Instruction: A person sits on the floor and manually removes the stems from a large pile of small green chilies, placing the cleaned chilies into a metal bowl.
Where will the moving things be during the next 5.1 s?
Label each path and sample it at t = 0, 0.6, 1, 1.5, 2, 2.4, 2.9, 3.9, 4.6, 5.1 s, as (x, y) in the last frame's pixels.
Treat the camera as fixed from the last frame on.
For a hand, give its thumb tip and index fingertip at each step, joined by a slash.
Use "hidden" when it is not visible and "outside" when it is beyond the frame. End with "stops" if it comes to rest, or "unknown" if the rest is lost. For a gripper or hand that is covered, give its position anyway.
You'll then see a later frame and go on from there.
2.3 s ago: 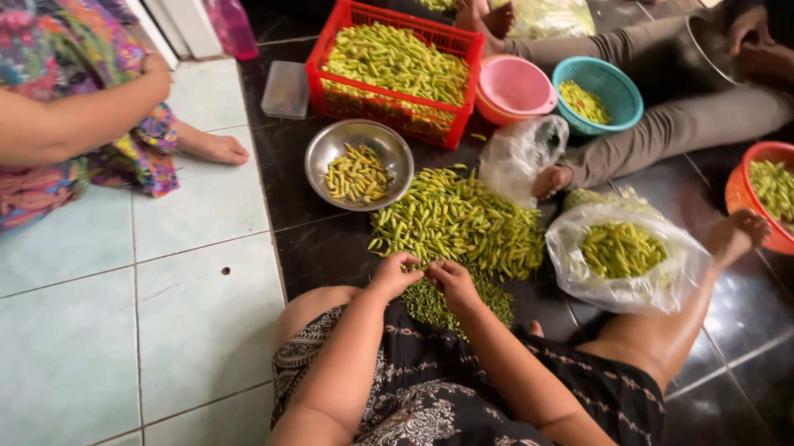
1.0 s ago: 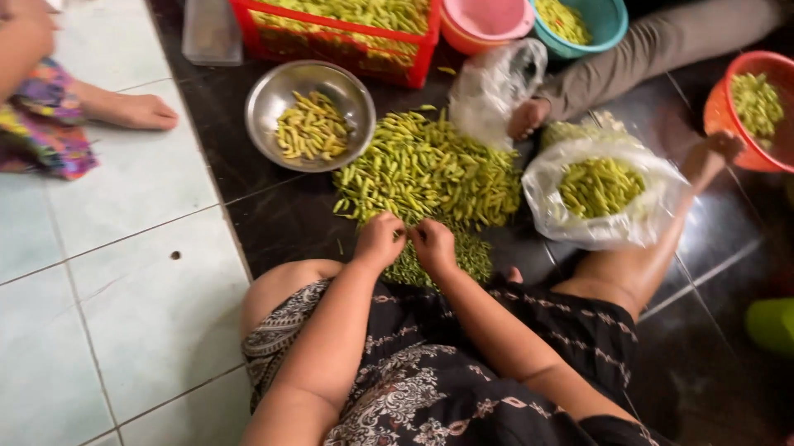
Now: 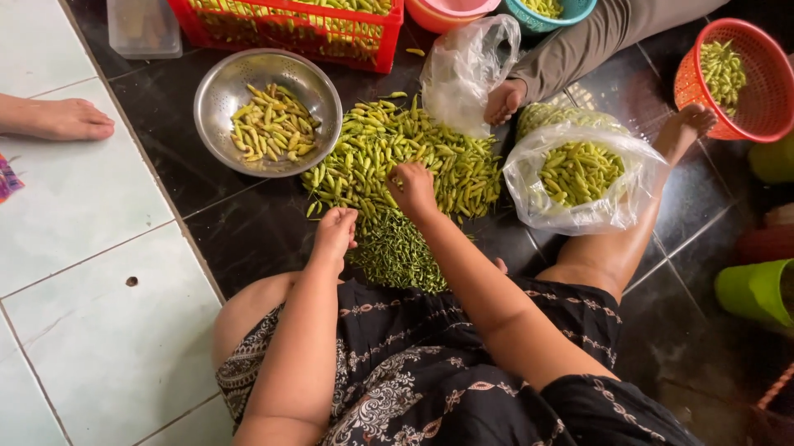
small green chili: (397, 182) (382, 232) hidden hidden hidden hidden hidden hidden hidden hidden
left hand: (354, 210)/(357, 215) (379, 229)/(375, 232) (362, 215)/(364, 218) (364, 218)/(370, 215) (390, 234)/(386, 232) (389, 231)/(385, 233) (371, 215)/(374, 220) (380, 218)/(380, 223) (380, 219)/(382, 217) (372, 215)/(373, 212)
right hand: (384, 185)/(390, 181) (390, 233)/(393, 233) (406, 215)/(406, 205) (407, 182)/(406, 179) (388, 223)/(399, 234) (390, 221)/(399, 235) (413, 204)/(416, 202) (390, 206)/(391, 206) (405, 219)/(404, 214) (391, 171)/(395, 177)

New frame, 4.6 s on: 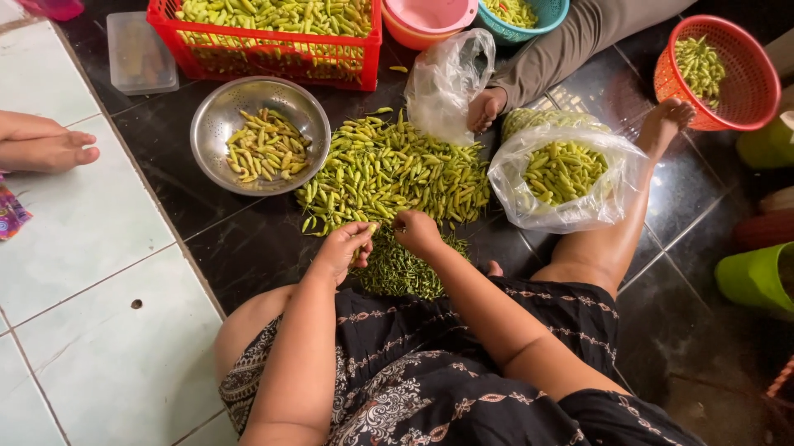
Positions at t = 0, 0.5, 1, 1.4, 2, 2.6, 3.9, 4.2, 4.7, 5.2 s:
handful of green chilies: (356, 253) (353, 242) (360, 246) (359, 254) (354, 245) (352, 243) (349, 242) (352, 245) (347, 240) (343, 242)
left hand: (370, 231)/(373, 229) (363, 228)/(364, 225) (377, 245)/(368, 246) (372, 247)/(369, 249) (361, 235)/(363, 230) (359, 220)/(356, 223) (362, 223)/(359, 219) (364, 226)/(363, 227) (359, 224)/(357, 228) (344, 224)/(342, 223)
right hand: (397, 230)/(395, 225) (380, 185)/(384, 190) (373, 230)/(381, 238) (394, 231)/(399, 233) (377, 191)/(379, 190) (367, 229)/(364, 227) (377, 226)/(376, 219) (377, 232)/(379, 228) (387, 220)/(392, 223) (387, 209)/(388, 204)

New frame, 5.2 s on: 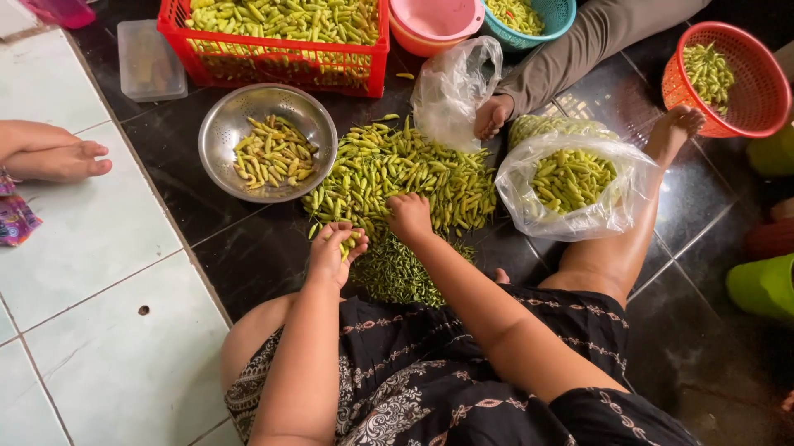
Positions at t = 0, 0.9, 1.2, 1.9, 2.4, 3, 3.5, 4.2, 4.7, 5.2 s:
handful of green chilies: (346, 245) (361, 254) (369, 261) (365, 255) (360, 258) (368, 265) (366, 264) (363, 259) (368, 272) (367, 269)
small green chili: hidden hidden hidden hidden hidden hidden hidden (442, 188) (387, 257) (382, 255)
left hand: (348, 227)/(346, 226) (379, 239)/(374, 240) (383, 244)/(379, 249) (374, 236)/(374, 240) (372, 238)/(373, 238) (387, 251)/(383, 251) (382, 245)/(380, 248) (375, 238)/(376, 237) (384, 254)/(384, 253) (384, 254)/(379, 258)
right hand: (391, 212)/(391, 208) (379, 236)/(384, 237) (382, 240)/(390, 244) (415, 226)/(417, 223) (427, 164)/(431, 167) (390, 239)/(394, 241) (405, 240)/(406, 237) (442, 185)/(444, 187) (395, 260)/(397, 256) (395, 256)/(400, 258)

